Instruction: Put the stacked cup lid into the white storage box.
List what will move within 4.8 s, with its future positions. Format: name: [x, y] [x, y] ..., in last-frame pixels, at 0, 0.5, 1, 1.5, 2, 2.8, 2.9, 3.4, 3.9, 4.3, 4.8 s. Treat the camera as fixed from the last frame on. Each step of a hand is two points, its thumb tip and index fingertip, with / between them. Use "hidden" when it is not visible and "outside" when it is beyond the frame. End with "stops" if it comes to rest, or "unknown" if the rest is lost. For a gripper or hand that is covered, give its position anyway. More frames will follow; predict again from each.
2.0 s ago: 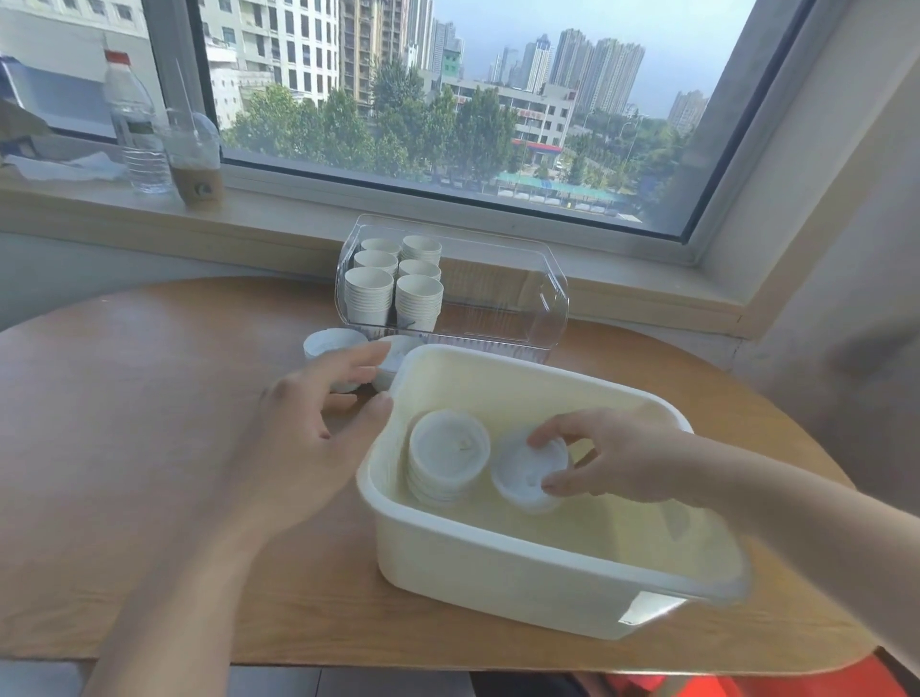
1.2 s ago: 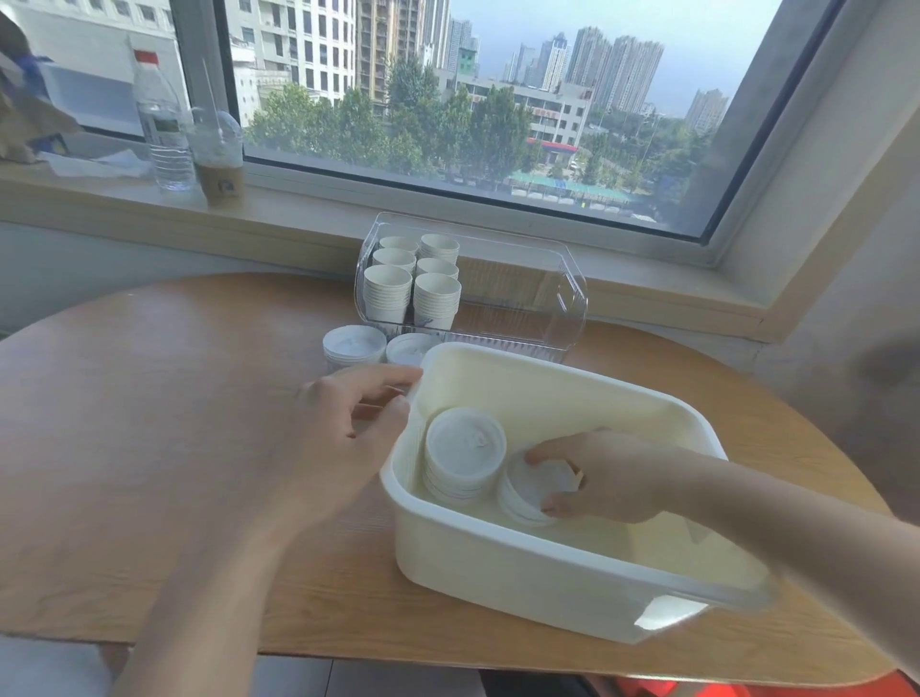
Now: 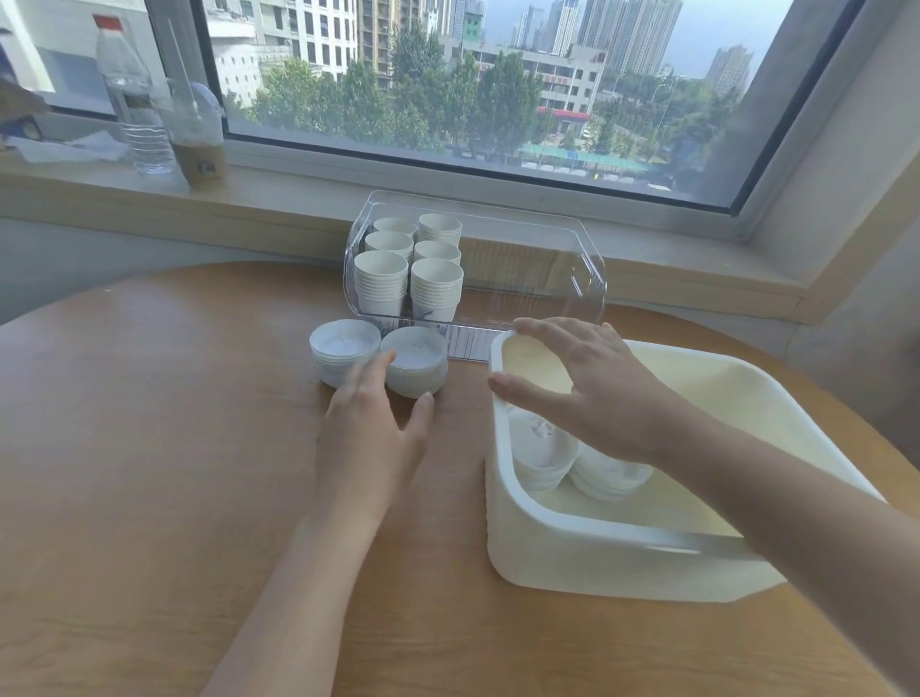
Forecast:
stack of white cup lids: [414, 361] [414, 361] [432, 357] [369, 329] [426, 332] [534, 402] [535, 407] [554, 477] [555, 552] [533, 547] [522, 502]
left hand: [428, 393]/[393, 346] [455, 391]/[382, 327] [451, 383]/[395, 324] [414, 367]/[323, 278] [480, 409]/[390, 254] [561, 464]/[503, 326] [555, 473]/[507, 336] [463, 467]/[487, 382] [485, 517]/[505, 427] [486, 515]/[509, 430] [484, 505]/[506, 423]
right hand: [500, 378]/[509, 324] [518, 362]/[521, 315] [519, 361]/[521, 312] [464, 382]/[479, 321] [513, 328]/[478, 264] [585, 423]/[557, 355] [586, 428]/[559, 359] [598, 493]/[572, 437] [596, 583]/[557, 531] [562, 588]/[516, 516] [607, 480]/[590, 429]

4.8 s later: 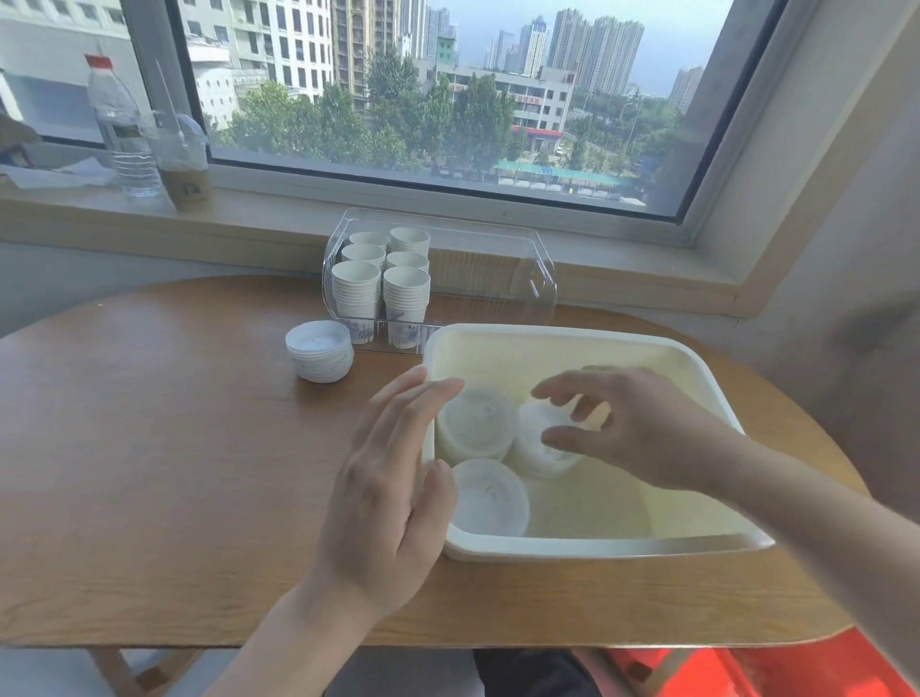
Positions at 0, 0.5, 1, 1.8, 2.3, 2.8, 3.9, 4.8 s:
stack of white cup lids: [546, 437] [543, 439] [525, 421] stops
stack of white cup lids: [319, 351] [319, 351] [319, 351] [319, 351] [317, 348] [311, 320] [478, 344] [509, 384]
left hand: [437, 452]/[454, 388] [436, 443]/[452, 383] [439, 407]/[432, 353] [359, 369]/[286, 309] [342, 366]/[285, 316] [344, 346]/[275, 292] [483, 407]/[443, 294] [503, 440]/[477, 340]
right hand: [543, 437]/[530, 398] [519, 460]/[513, 401] [444, 377]/[445, 319] [408, 363]/[425, 308] [410, 364]/[425, 308] [411, 363]/[427, 305] [507, 365]/[489, 318] [530, 420]/[514, 348]

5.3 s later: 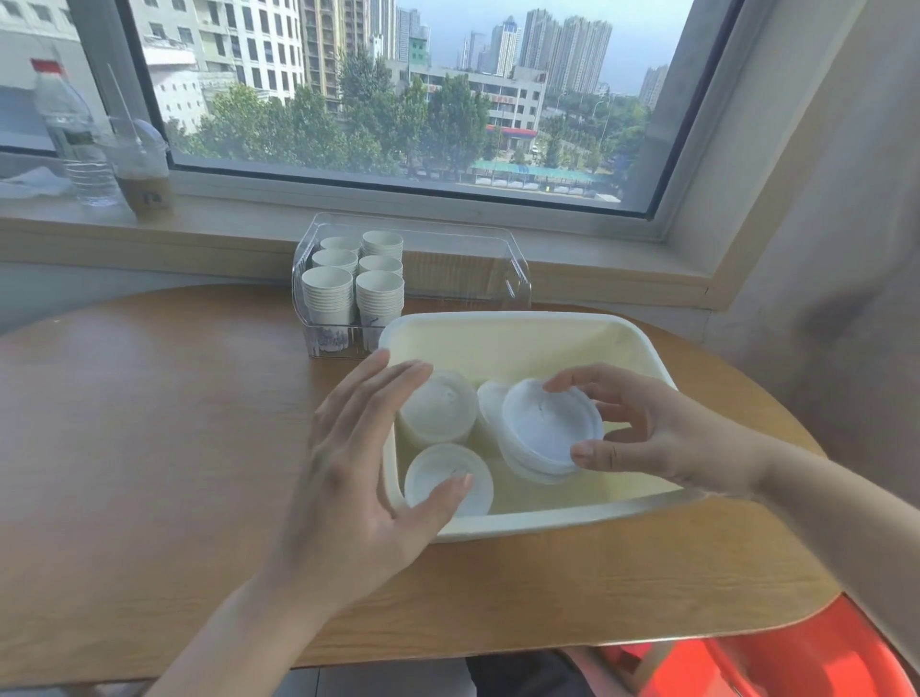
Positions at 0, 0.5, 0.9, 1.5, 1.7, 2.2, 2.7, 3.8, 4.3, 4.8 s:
white plastic storage box: [532, 427] [532, 427] [532, 427] [532, 427] [532, 427] [551, 422] [640, 403] [630, 311] [600, 295] [578, 288]
stack of white cup lids: [549, 430] [550, 483] [549, 483] [525, 475] [535, 454] [535, 454] hidden hidden hidden hidden
left hand: [461, 469]/[425, 373] [460, 487]/[428, 389] [462, 487]/[432, 387] [452, 469]/[425, 378] [451, 451]/[425, 368] [469, 399]/[428, 347] [591, 421]/[550, 392] [532, 299]/[538, 259] [523, 297]/[520, 260] [512, 300]/[507, 250]
right hand: [572, 455]/[548, 389] [561, 514]/[536, 456] [564, 517]/[536, 458] [542, 479]/[525, 437] [584, 414]/[575, 374] [595, 441]/[577, 464] [691, 412]/[669, 438] [621, 303]/[611, 311] [592, 283]/[586, 290] [563, 276]/[559, 282]

